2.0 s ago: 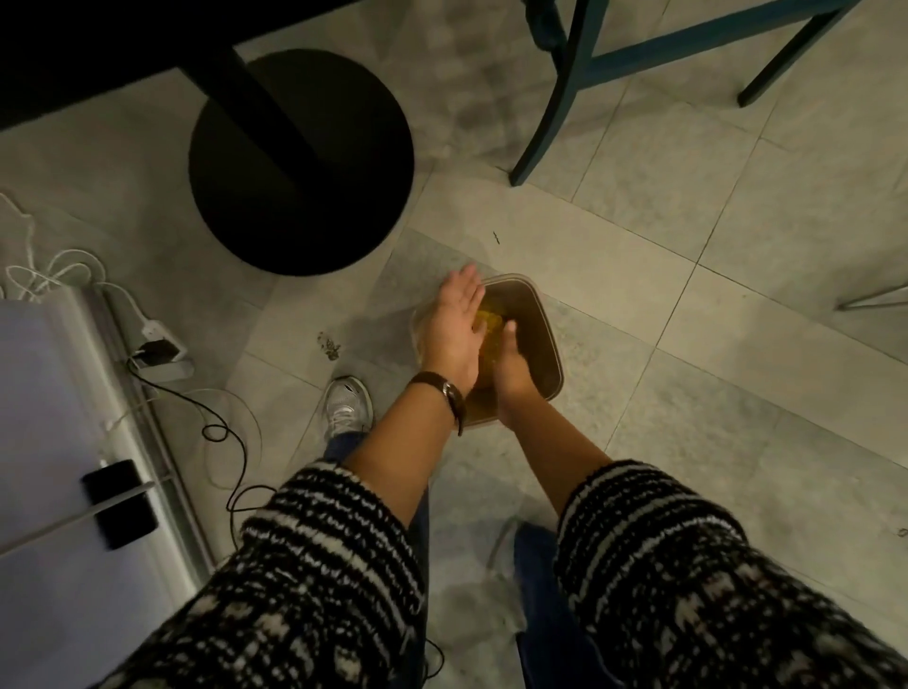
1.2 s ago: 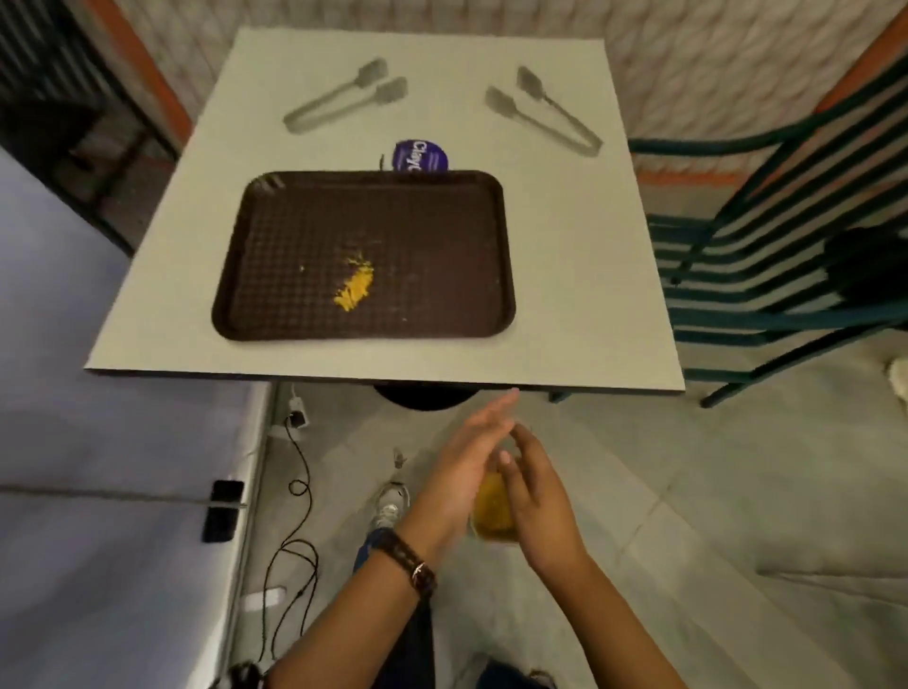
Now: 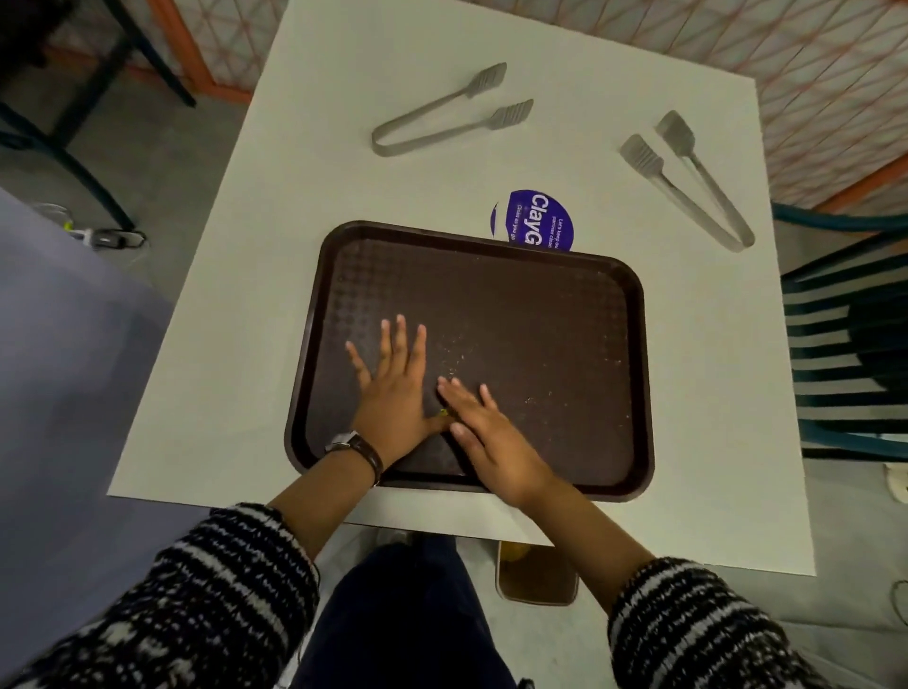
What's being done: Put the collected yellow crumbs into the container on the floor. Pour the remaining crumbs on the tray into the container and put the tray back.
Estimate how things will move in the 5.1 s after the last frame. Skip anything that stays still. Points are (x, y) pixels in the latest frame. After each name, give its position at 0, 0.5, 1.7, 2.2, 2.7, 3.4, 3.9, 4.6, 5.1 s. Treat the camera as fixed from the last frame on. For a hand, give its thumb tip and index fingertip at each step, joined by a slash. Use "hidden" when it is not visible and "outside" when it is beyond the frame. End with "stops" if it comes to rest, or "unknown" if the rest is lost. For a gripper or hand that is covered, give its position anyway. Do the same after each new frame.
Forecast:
yellow crumbs: (444, 412) (455, 404) (453, 412) (449, 391) (508, 392) (577, 582) (548, 560) hidden hidden
left hand: (463, 410)/(418, 323) (472, 429)/(444, 370) (440, 406)/(444, 350) (411, 392)/(392, 341) (449, 414)/(448, 382) (539, 602)/(550, 587) (540, 569)/(536, 561) (560, 557)/(561, 554) outside/(621, 660)
right hand: (452, 420)/(444, 379) (448, 416)/(473, 378) (458, 420)/(459, 378) (464, 421)/(453, 408) (511, 399)/(511, 390) (581, 586)/(576, 577) (557, 565)/(553, 552) (547, 583)/(545, 570) (633, 666)/(621, 652)

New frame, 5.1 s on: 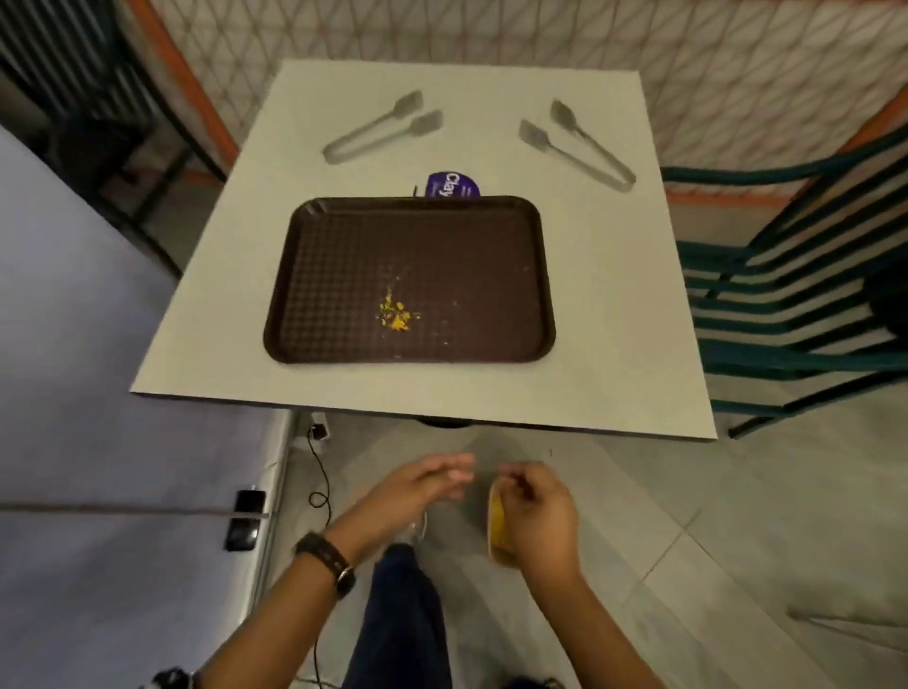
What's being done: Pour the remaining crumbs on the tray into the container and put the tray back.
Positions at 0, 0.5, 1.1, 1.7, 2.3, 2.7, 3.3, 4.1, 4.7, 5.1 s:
brown plastic tray: (411, 278) (423, 288) (447, 349) (546, 538) (576, 664) (487, 615) (496, 575) (519, 574) (520, 588) (530, 649)
left hand: (462, 469)/(478, 455) (275, 285)/(258, 275) (357, 472)/(353, 460) (402, 669)/(410, 644) outside (405, 663)/(404, 657) (450, 586)/(444, 559) (492, 570)/(499, 549) (483, 599)/(480, 563) (411, 675)/(423, 660)
right hand: (507, 481)/(499, 473) (382, 355)/(392, 340) (442, 451)/(456, 461) outside outside outside (570, 663)/(571, 644) (597, 662)/(587, 647) (616, 666)/(615, 651) outside

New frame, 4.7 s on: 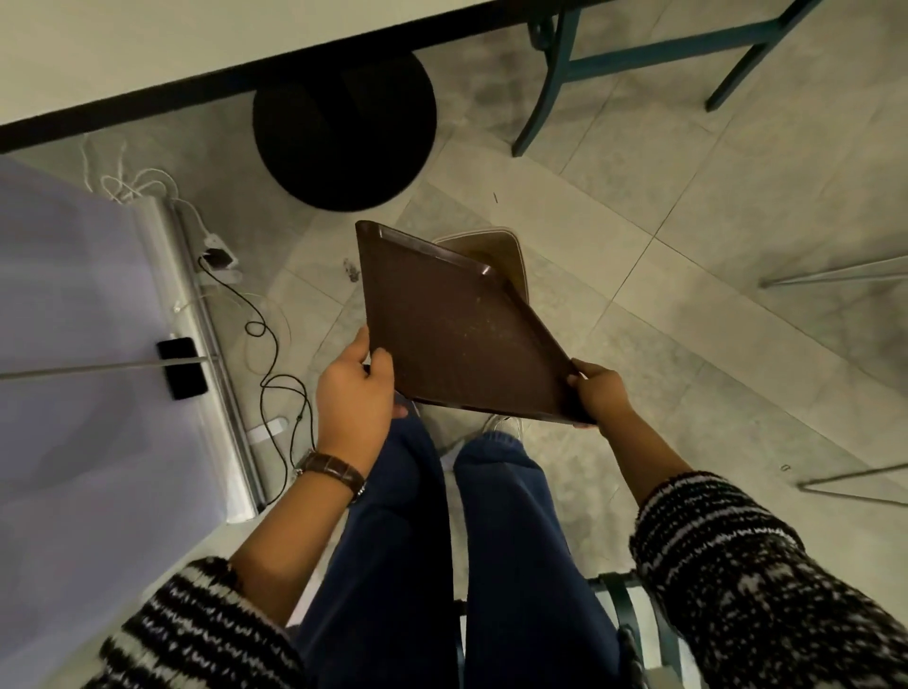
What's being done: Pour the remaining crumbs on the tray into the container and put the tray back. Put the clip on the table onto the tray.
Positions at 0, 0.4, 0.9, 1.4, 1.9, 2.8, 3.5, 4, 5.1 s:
brown plastic tray: (457, 334) (439, 396) (251, 419) outside outside outside outside outside outside
left hand: (376, 346)/(369, 309) (136, 450)/(179, 425) unknown
right hand: (573, 374)/(573, 362) (615, 366)/(596, 393) (648, 366)/(590, 325) (207, 37)/(269, 40) (186, 98)/(245, 101) outside outside outside outside

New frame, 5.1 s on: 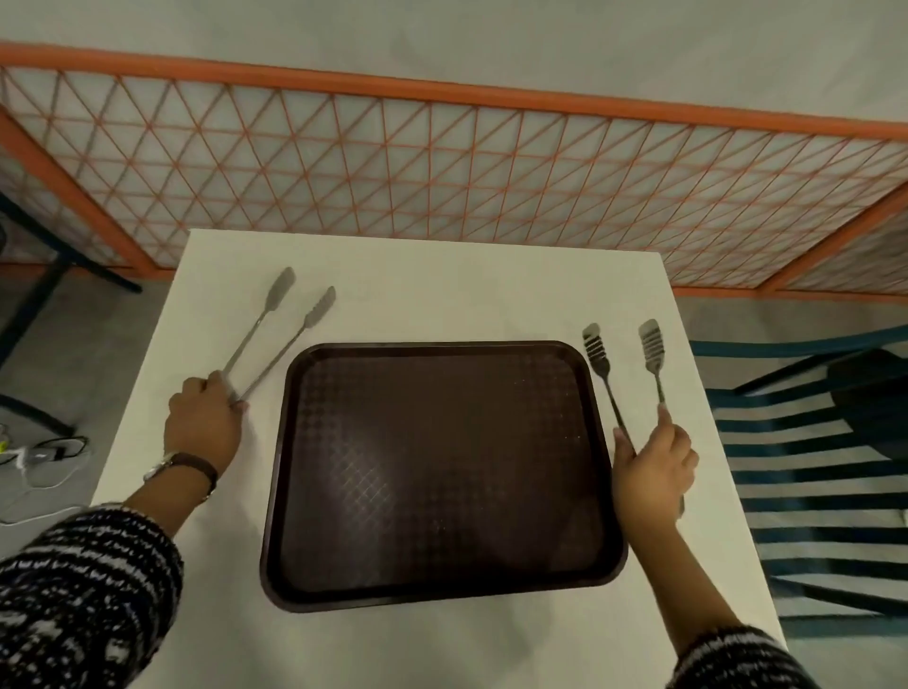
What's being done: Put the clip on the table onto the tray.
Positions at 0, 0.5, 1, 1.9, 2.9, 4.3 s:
metal tongs: (270, 344) (206, 468) (204, 492) (191, 487) (374, 452) (379, 449)
metal tongs: (640, 405) (493, 448) (488, 453) (484, 449) (491, 464) (491, 464)
left hand: (235, 407)/(219, 389) (199, 554)/(163, 559) (207, 575)/(156, 557) (215, 565)/(159, 548) (404, 521)/(330, 495) (385, 545)/(349, 506)
right hand: (621, 429)/(667, 411) (479, 477)/(513, 440) (477, 490)/(524, 455) (464, 483)/(527, 461) (546, 565)/(568, 521) (489, 545)/(518, 504)

